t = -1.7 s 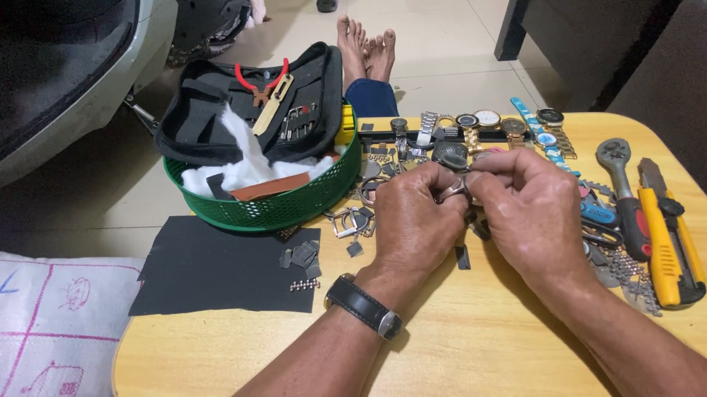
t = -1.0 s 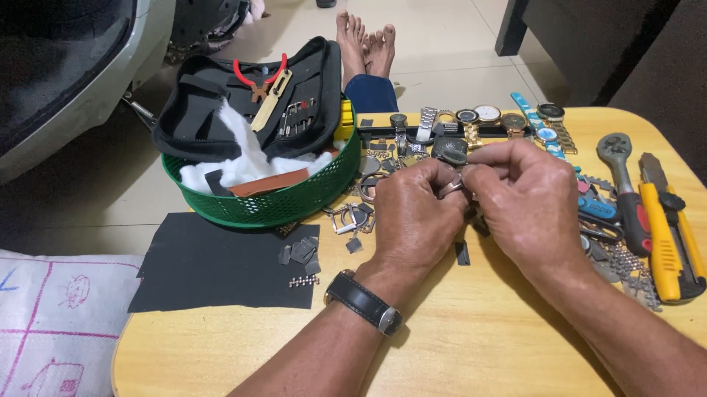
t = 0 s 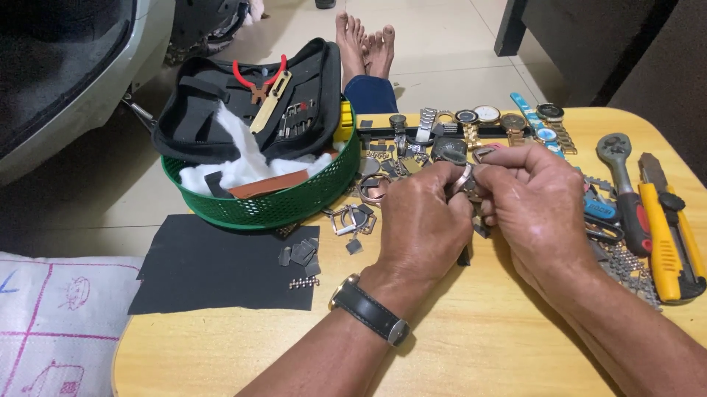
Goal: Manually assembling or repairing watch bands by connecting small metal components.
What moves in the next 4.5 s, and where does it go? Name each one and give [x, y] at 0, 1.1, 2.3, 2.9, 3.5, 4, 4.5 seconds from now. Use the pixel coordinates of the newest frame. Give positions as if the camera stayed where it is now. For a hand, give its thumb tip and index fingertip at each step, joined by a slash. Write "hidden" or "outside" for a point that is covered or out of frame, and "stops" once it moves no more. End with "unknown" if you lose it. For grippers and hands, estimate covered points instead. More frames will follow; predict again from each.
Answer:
right hand: [479, 175]/[482, 160] [495, 172]/[498, 156] [477, 184]/[478, 167] [484, 176]/[485, 160] [481, 178]/[495, 148] [500, 165]/[511, 140] [486, 178]/[480, 157]

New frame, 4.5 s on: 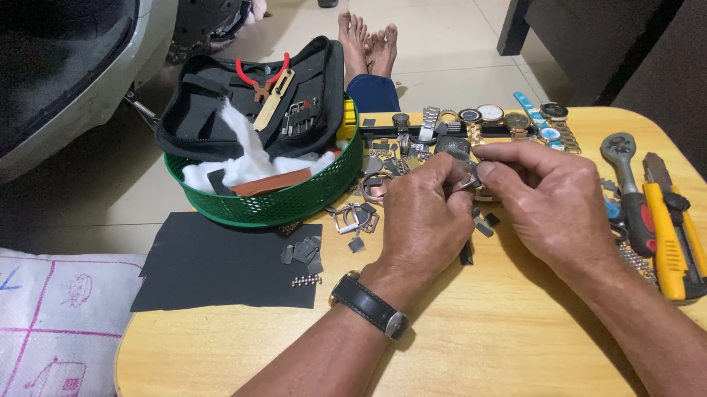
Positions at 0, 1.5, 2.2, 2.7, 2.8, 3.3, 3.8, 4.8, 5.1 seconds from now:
right hand: [487, 175]/[482, 154] [486, 176]/[496, 152] [492, 168]/[502, 148] [490, 175]/[489, 152] [488, 175]/[487, 152] [486, 171]/[488, 162] stops

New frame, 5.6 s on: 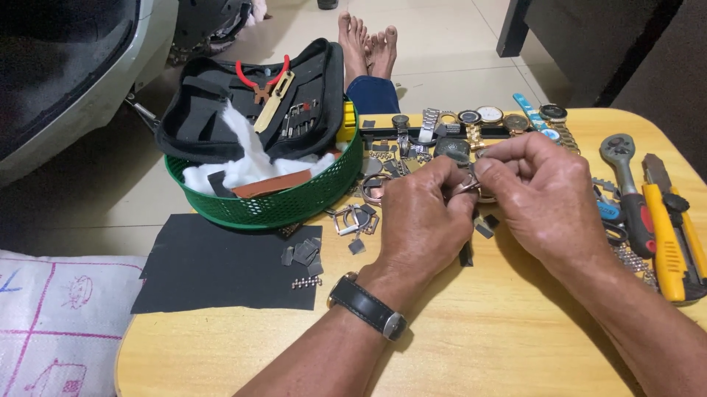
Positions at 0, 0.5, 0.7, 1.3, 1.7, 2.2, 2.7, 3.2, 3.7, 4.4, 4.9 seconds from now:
small dark sandpaper piece: [472, 170] [473, 170] [495, 171] [487, 159] [481, 164] [490, 164] [487, 166] [475, 171] [481, 170] [478, 172] [473, 172]
left hand: [467, 198]/[470, 195] [467, 199]/[471, 198] [478, 193]/[474, 192] [483, 188]/[476, 186] [480, 189]/[475, 186] [481, 193]/[477, 187] [475, 194]/[478, 189] [465, 196]/[471, 193] stops
right hand: [485, 170]/[487, 160] [486, 171]/[487, 159] [513, 151]/[511, 139] [504, 159]/[494, 148] [495, 164]/[486, 151] [503, 160]/[494, 149] [498, 168]/[494, 152] [486, 175]/[481, 159] [492, 173]/[488, 155] [489, 176]/[486, 154] [482, 178]/[480, 159]

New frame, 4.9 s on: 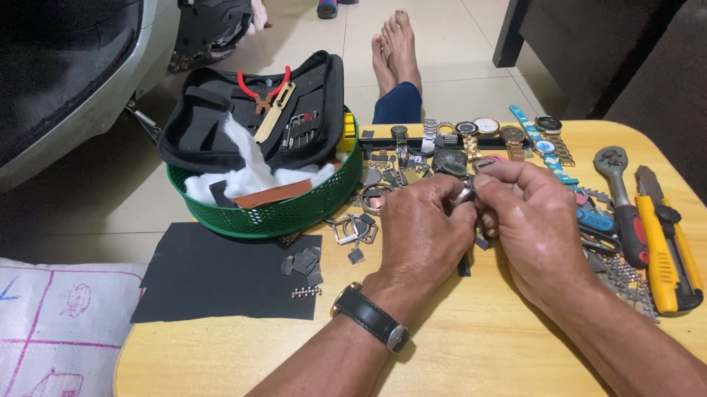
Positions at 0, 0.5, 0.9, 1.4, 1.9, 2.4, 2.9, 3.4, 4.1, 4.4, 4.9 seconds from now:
small dark sandpaper piece: [471, 184] [473, 183] [481, 180] [491, 176] [472, 190] stops
left hand: [465, 206]/[472, 205] [465, 210]/[469, 207] [475, 218]/[475, 213] [483, 210]/[458, 186] [473, 219]/[460, 178] [464, 220]/[464, 189] stops
right hand: [480, 190]/[478, 171] [483, 187]/[479, 170] [485, 185]/[477, 168] [507, 172]/[496, 167] [485, 193]/[481, 184] [483, 191]/[487, 190] [484, 191]/[489, 190] [485, 192]/[492, 191] [484, 187]/[490, 184] stops

